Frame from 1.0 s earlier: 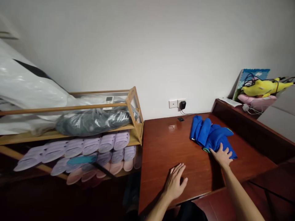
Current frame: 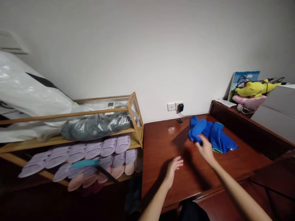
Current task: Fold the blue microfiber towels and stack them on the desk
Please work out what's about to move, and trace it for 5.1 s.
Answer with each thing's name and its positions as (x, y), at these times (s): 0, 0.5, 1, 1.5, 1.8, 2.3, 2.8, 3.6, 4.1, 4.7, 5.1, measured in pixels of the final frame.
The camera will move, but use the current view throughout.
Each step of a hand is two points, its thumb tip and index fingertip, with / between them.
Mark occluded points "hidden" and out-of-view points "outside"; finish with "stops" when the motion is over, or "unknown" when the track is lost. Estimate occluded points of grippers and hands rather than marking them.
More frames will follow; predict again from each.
blue microfiber towel: (198, 131) (172, 175) (176, 173) (173, 180) (172, 181) (170, 178) (183, 178) (178, 178) (185, 174) (183, 172) (183, 172)
rolled blue microfiber towel: (193, 122) (193, 122) (193, 122) (193, 122) (193, 122) (193, 122) (193, 122) (193, 122) (193, 122) (198, 127) (202, 128)
blue towel with green trim: (216, 137) (216, 137) (216, 137) (216, 137) (216, 137) (216, 137) (216, 137) (216, 137) (216, 137) (216, 137) (214, 124)
left hand: (178, 161)/(182, 159) (167, 166)/(169, 163) (163, 165)/(166, 160) (161, 175)/(165, 174) (152, 184)/(156, 182) (175, 181)/(172, 167) (173, 182)/(170, 169) (165, 186)/(164, 174) stops
right hand: (198, 143)/(196, 137) (172, 174)/(174, 165) (188, 172)/(184, 165) (181, 174)/(180, 160) (195, 163)/(194, 154) (176, 171)/(176, 164) (213, 169)/(208, 160) (216, 161)/(213, 155) (217, 142)/(220, 141) (197, 138)/(198, 135) (216, 135)/(216, 133)

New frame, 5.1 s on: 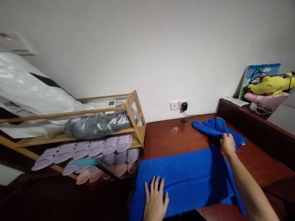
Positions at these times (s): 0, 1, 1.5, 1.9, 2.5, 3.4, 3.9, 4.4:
blue microfiber towel: (184, 181) (184, 181) (183, 180) (187, 181) (185, 183) (191, 179) (191, 181) (191, 177)
rolled blue microfiber towel: (207, 130) (213, 126) stops
blue towel with green trim: (222, 126) (217, 132) stops
left hand: (163, 192)/(164, 178) (162, 191)/(165, 178) (163, 190)/(164, 176) (163, 188)/(163, 176) (169, 185)/(171, 170) (171, 180)/(170, 168) (170, 184)/(171, 171) (171, 184)/(172, 170)
right hand: (224, 139)/(224, 136) (216, 137)/(219, 135) (200, 178)/(197, 169) (243, 169)/(231, 160) (176, 182)/(178, 168) (216, 166)/(216, 159) (207, 158)/(209, 152) (219, 150)/(221, 144)

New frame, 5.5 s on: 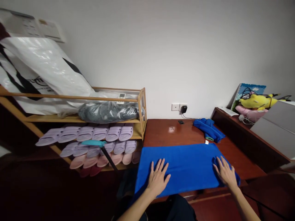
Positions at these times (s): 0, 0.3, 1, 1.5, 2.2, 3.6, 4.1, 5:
left hand: (169, 175)/(169, 163) (166, 170)/(165, 158) (168, 172)/(167, 159) unknown
right hand: (214, 167)/(216, 159) (208, 166)/(210, 158) (190, 165)/(192, 155) (196, 169)/(197, 159) (191, 161)/(192, 152) (183, 163)/(186, 153) (151, 193)/(151, 175) (167, 174)/(168, 160)

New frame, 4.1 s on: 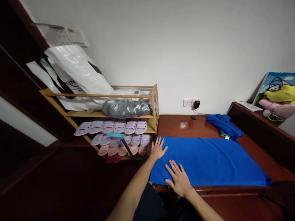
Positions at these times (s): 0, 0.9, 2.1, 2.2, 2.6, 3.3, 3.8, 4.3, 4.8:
left hand: (167, 147)/(164, 138) (170, 149)/(168, 140) (163, 156)/(164, 146) (163, 155)/(164, 146) (170, 162)/(171, 151) (170, 163)/(171, 152) unknown
right hand: (167, 182)/(166, 166) (181, 166)/(181, 154) (231, 160)/(232, 151) (235, 164)/(236, 156) (244, 172)/(242, 163) (224, 146)/(227, 143) (228, 146)/(232, 142) (227, 141)/(230, 140) (227, 137)/(231, 138)

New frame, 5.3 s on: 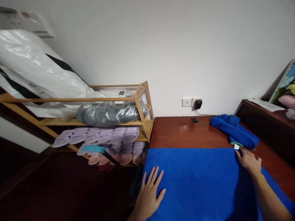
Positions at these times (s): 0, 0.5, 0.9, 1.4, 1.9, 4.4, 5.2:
blue microfiber towel: (207, 184) (211, 188) (211, 188) (211, 188) (209, 188) (202, 192) (180, 197)
left hand: (163, 188)/(164, 172) (162, 189)/(164, 173) (159, 186)/(160, 171) (153, 206)/(153, 189) (145, 202)/(143, 186) (192, 143)/(191, 141) (144, 143)/(147, 132)
right hand: (238, 151)/(240, 150) (218, 168)/(217, 158) (199, 197)/(198, 178) (272, 207)/(271, 188) (290, 210)/outside outside (257, 181)/(255, 168)

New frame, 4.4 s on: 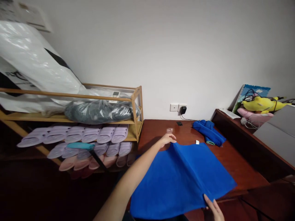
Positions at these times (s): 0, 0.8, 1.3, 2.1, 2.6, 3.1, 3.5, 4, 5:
blue microfiber towel: (182, 177) (166, 170) (167, 171) (132, 189) (148, 174) (162, 173) (167, 181) (168, 172) (162, 181)
left hand: (177, 140)/(176, 139) (144, 130)/(144, 125) (131, 142)/(133, 135) (145, 150)/(147, 147) (129, 144)/(131, 141) (120, 144)/(120, 141) (123, 144)/(125, 142) (126, 142)/(125, 139) (115, 143)/(113, 142)
right hand: (204, 199)/(205, 196) (212, 154)/(214, 149) (213, 150)/(213, 140) (158, 184)/(163, 160) (185, 161)/(186, 158) (213, 151)/(209, 145) (217, 148)/(215, 142) (218, 147)/(217, 143) (217, 152)/(217, 148)

